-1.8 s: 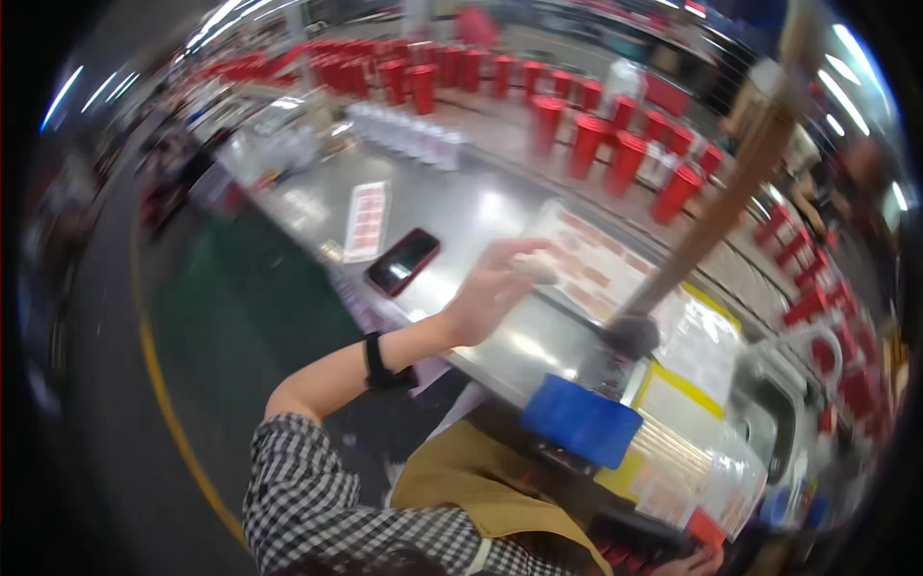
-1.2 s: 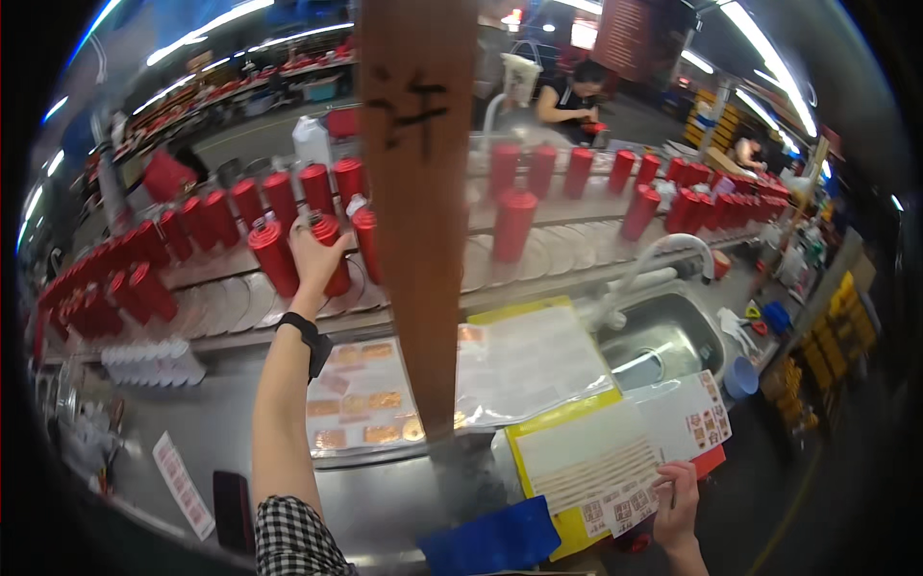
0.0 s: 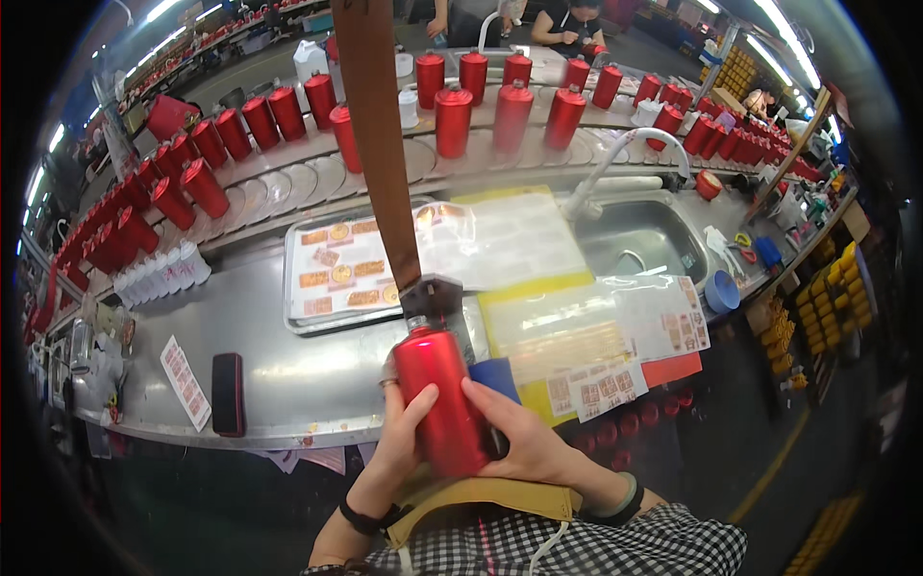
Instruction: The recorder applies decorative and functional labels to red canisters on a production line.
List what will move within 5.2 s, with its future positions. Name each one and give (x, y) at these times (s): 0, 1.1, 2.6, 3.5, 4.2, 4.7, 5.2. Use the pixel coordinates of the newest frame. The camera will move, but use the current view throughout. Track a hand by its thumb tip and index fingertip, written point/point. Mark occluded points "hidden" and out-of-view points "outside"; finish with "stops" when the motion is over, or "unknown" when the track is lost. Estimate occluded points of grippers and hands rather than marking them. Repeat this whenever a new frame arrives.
red canister bottle: (440, 399) (450, 351) (454, 350) (452, 353) (454, 353) (448, 355) (442, 358)
gold Chinese-character label decal: (674, 331) (674, 331) (634, 259) (658, 314) (672, 319) stops
left hand: (432, 387)/(413, 352) (467, 369)/(421, 324) (448, 382)/(399, 334) (444, 377)/(399, 331) (451, 376)/(403, 330) (468, 418)/(412, 357) (463, 413)/(414, 360)
right hand: (470, 470)/(465, 380) (481, 414)/(489, 348) (621, 240)/(616, 249) (668, 334)/(659, 314) (557, 333)/(564, 330) (552, 331)/(555, 330) (539, 369)/(543, 371)

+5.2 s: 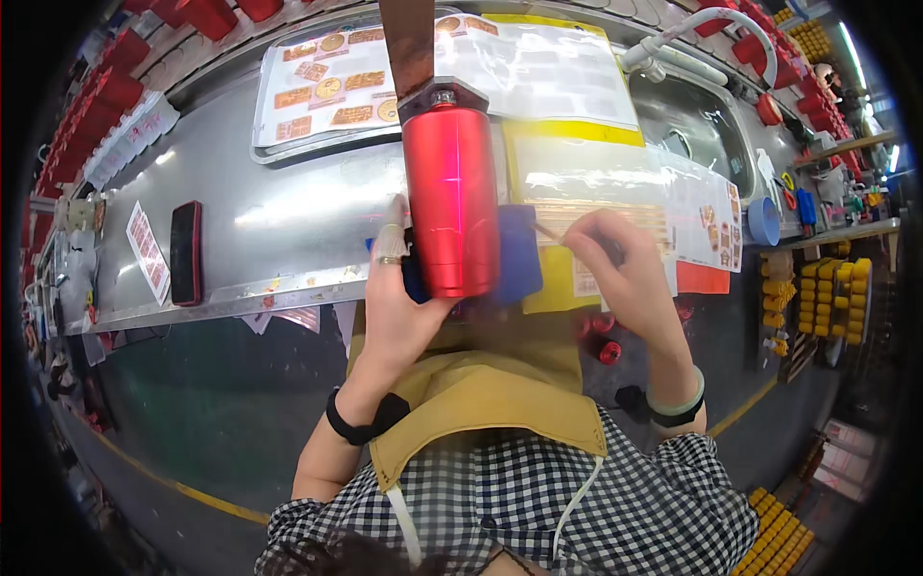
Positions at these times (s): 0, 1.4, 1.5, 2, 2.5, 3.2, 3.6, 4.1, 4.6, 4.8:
thin gold strip decal: (549, 233) (476, 291) (475, 291) (478, 290) (478, 291) (480, 289) (475, 290) (483, 289) (487, 287) (479, 290)
right hand: (573, 238)/(576, 241) (499, 286)/(504, 288) (497, 286)/(503, 288) (496, 287)/(503, 289) (499, 286)/(504, 286) (508, 284)/(512, 285) stops

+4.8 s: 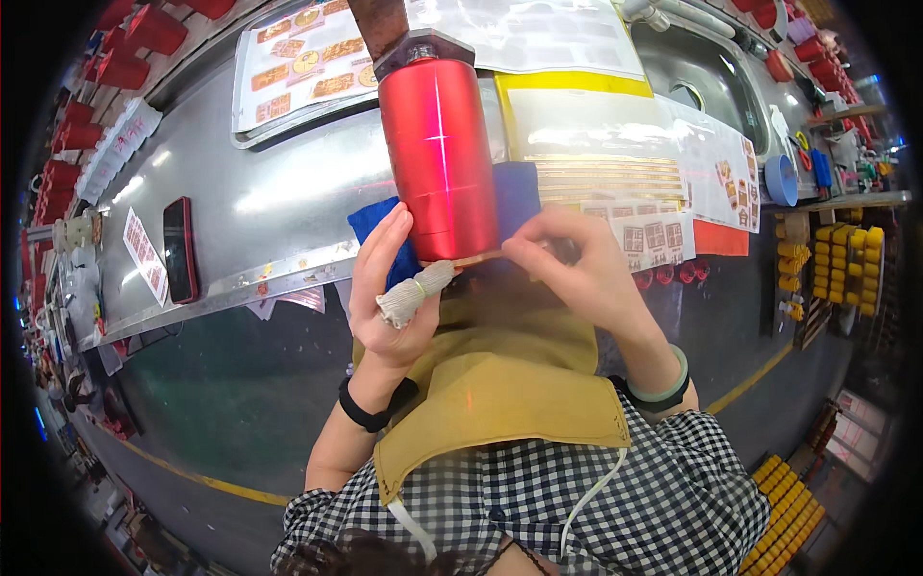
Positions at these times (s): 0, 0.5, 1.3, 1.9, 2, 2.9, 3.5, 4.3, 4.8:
thin gold strip decal: (477, 259) (475, 258) (477, 257) (474, 259) (475, 258) (453, 262) (457, 262) (465, 259) (465, 260)
left hand: (439, 256)/(433, 238) (449, 254)/(432, 224) (439, 258)/(442, 253) (444, 257)/(427, 230) (442, 257)/(445, 243) (435, 256)/(413, 223) (438, 254)/(415, 224) (436, 256)/(414, 228) (439, 259)/(434, 240)
right hand: (510, 250)/(514, 251) (507, 247)/(513, 249) (507, 248)/(512, 247) (501, 248)/(511, 246) (500, 249)/(511, 246) (467, 254)/(494, 233) (471, 252)/(490, 234) (480, 244)/(491, 234) (481, 260)/(493, 235)

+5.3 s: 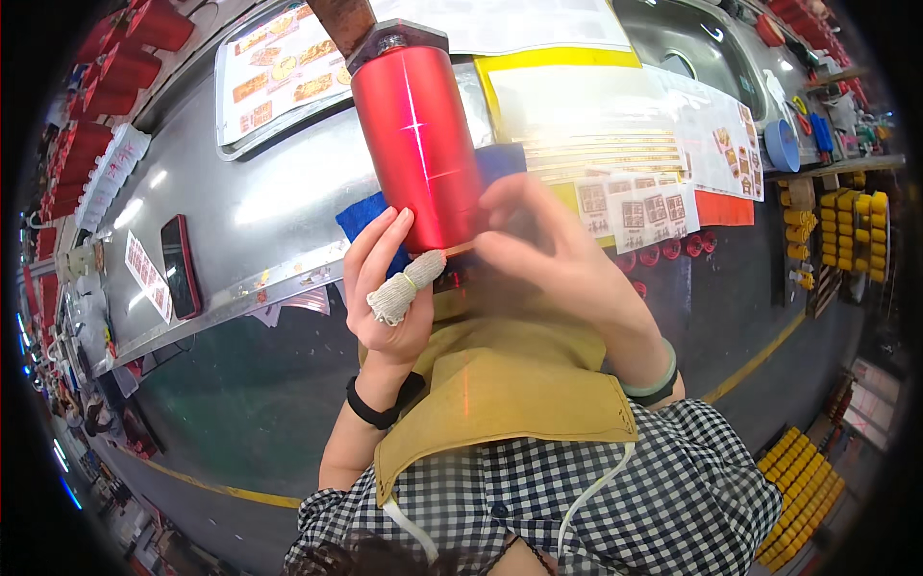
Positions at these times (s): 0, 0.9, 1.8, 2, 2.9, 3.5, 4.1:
left hand: (432, 250)/(425, 236) (430, 250)/(410, 220) (432, 252)/(415, 223) (430, 252)/(417, 225) (443, 252)/(453, 235) stops
right hand: (482, 243)/(485, 215) (470, 246)/(487, 231) (492, 248)/(503, 231) (478, 247)/(501, 226) (523, 212)/(526, 210) (585, 188)/(583, 190) (597, 179)/(592, 182)

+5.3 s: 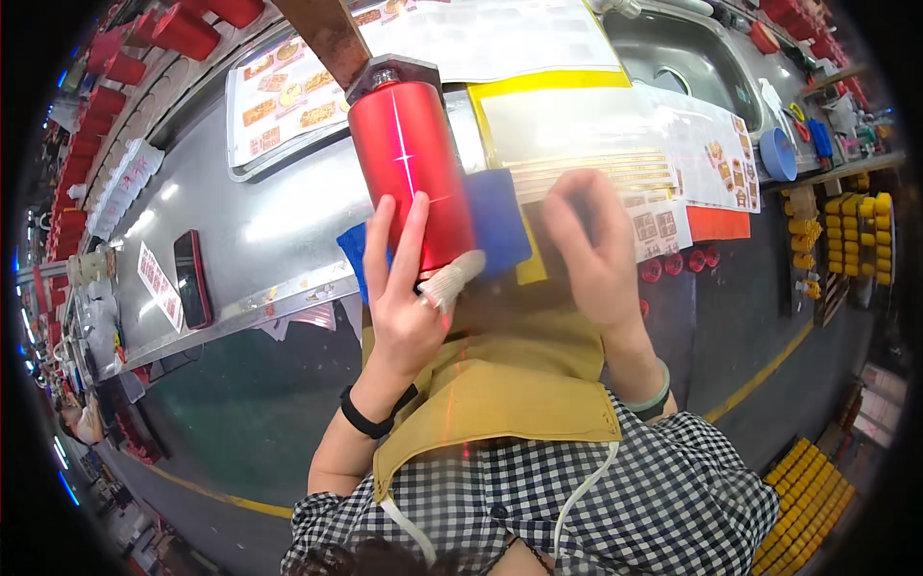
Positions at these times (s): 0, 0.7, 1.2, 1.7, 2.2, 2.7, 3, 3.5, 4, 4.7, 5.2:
red canister bottle: (412, 176) (405, 178) (412, 180) (407, 186) (400, 187) (419, 183) (429, 185) (428, 176) stops
gold Chinese-character label decal: (720, 163) (720, 163) (720, 163) (706, 139) (684, 128) (605, 73) (550, 91) (419, 151) stops
left hand: (445, 265)/(465, 249) (439, 258)/(363, 191) (440, 264)/(364, 198) (428, 261)/(362, 204) (414, 262)/(351, 208) (433, 264)/(373, 189) (449, 275)/(376, 177) (420, 163)/(387, 134) (436, 169)/(393, 135) (437, 174)/(384, 135) (421, 172)/(380, 137)
right hand: (543, 207)/(552, 199) (671, 234)/(677, 241) (692, 221)/(698, 240) (690, 141)/(696, 133) (676, 114)/(681, 96) (615, 68)/(611, 66) (450, 164)/(448, 160) (420, 93)/(444, 81) (406, 105)/(438, 92) stops

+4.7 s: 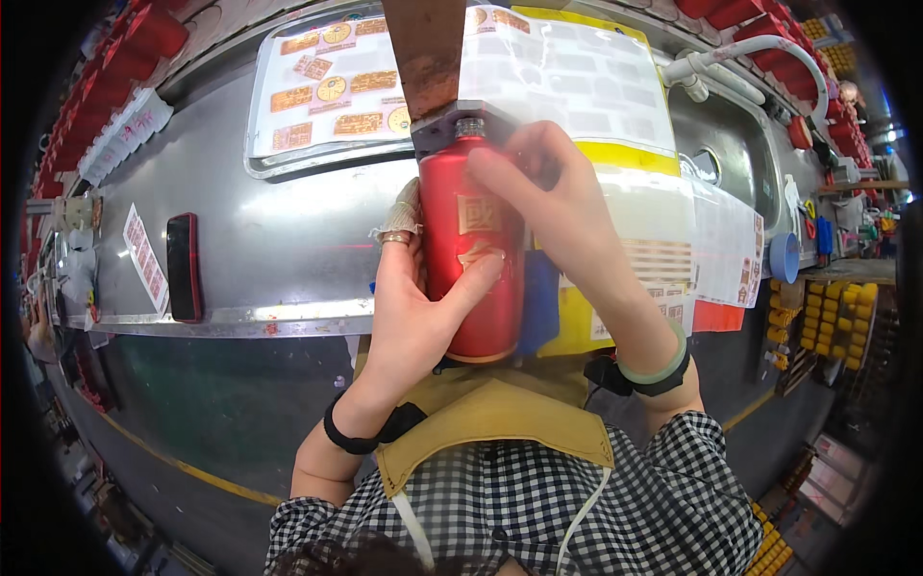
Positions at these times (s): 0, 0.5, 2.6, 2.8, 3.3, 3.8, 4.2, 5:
left hand: (494, 258)/(438, 185) (479, 252)/(432, 185) (458, 246)/(422, 183) (458, 245)/(423, 183) (480, 268)/(425, 187) (475, 262)/(421, 182) stops
right hand: (473, 163)/(503, 156) (479, 163)/(503, 153) (483, 256)/(522, 171) (483, 258)/(523, 172) (474, 247)/(520, 168) (479, 222)/(523, 156) (481, 207)/(507, 156) (501, 204)/(445, 173)

